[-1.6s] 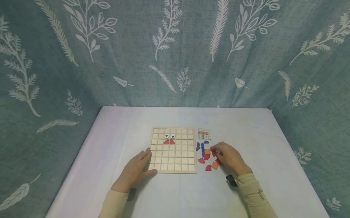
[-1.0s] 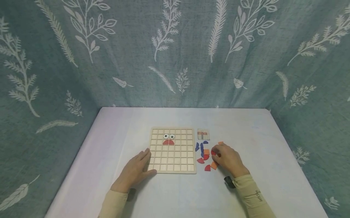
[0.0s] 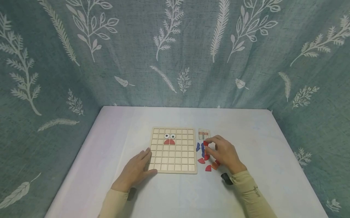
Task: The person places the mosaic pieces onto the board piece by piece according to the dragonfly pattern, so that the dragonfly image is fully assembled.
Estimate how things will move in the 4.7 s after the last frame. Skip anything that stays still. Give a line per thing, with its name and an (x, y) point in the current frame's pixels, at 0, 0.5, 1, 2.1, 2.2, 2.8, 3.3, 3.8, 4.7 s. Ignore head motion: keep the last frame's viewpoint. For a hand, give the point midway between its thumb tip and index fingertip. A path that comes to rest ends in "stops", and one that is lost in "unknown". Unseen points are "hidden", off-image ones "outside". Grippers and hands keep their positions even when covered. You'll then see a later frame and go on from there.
red quarter-circle tile: (206, 143) (195, 138) (178, 142) (166, 145) stops
right hand: (201, 145) (190, 140) (173, 142) (160, 146) (160, 146) (160, 147) (160, 147) (160, 146) (167, 145)

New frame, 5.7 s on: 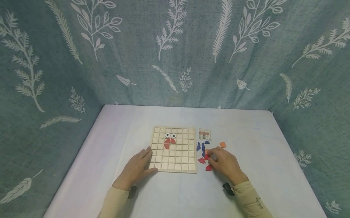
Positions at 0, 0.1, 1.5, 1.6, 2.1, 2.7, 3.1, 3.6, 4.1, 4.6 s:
red quarter-circle tile: (207, 157) (207, 157) (208, 159) (208, 158) (209, 158) (203, 155) (200, 156) (193, 152) (184, 147) (176, 145)
right hand: (203, 156) (204, 158) (202, 159) (203, 159) (203, 159) (197, 157) (194, 156) (188, 153) (179, 148) (171, 146)

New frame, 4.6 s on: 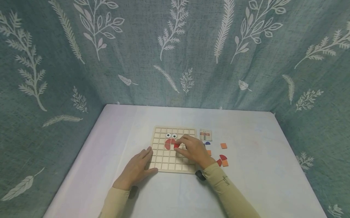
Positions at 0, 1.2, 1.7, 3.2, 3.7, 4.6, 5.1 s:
right hand: (171, 146) (167, 146) (167, 147) (169, 147) (186, 143) (213, 145) (218, 146)

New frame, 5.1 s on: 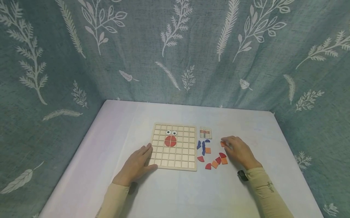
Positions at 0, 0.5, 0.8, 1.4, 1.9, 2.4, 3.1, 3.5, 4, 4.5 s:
orange square tile: (223, 144) (223, 145) (219, 144) (208, 141) (197, 140) (186, 140) (180, 139) stops
right hand: (218, 144) (217, 144) (214, 144) (203, 142) (192, 140) (181, 141) (175, 139) (174, 140) (175, 141) (179, 137)

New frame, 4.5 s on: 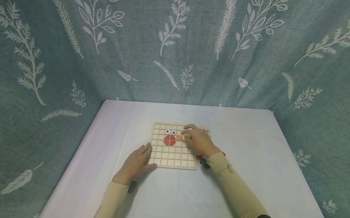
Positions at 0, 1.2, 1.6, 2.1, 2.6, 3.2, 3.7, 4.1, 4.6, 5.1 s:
orange square tile: (224, 159) (224, 159) (224, 159) (223, 159) (223, 160) (227, 158) (227, 155) (223, 154) (216, 150) (207, 148)
right hand: (178, 136) (222, 153) (221, 160) (219, 160) (218, 160) (223, 158) (222, 156) (218, 155) (211, 152) (202, 149)

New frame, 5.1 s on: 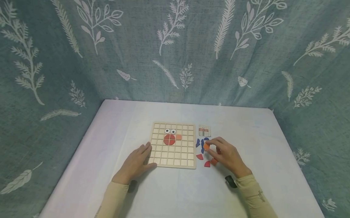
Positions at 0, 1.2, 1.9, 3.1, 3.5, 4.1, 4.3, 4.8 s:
orange square tile: (206, 147) (184, 138) (180, 140) (178, 142) stops
right hand: (202, 148) (179, 139) (174, 142) (174, 145) (173, 145) (173, 145) (174, 145) (179, 142)

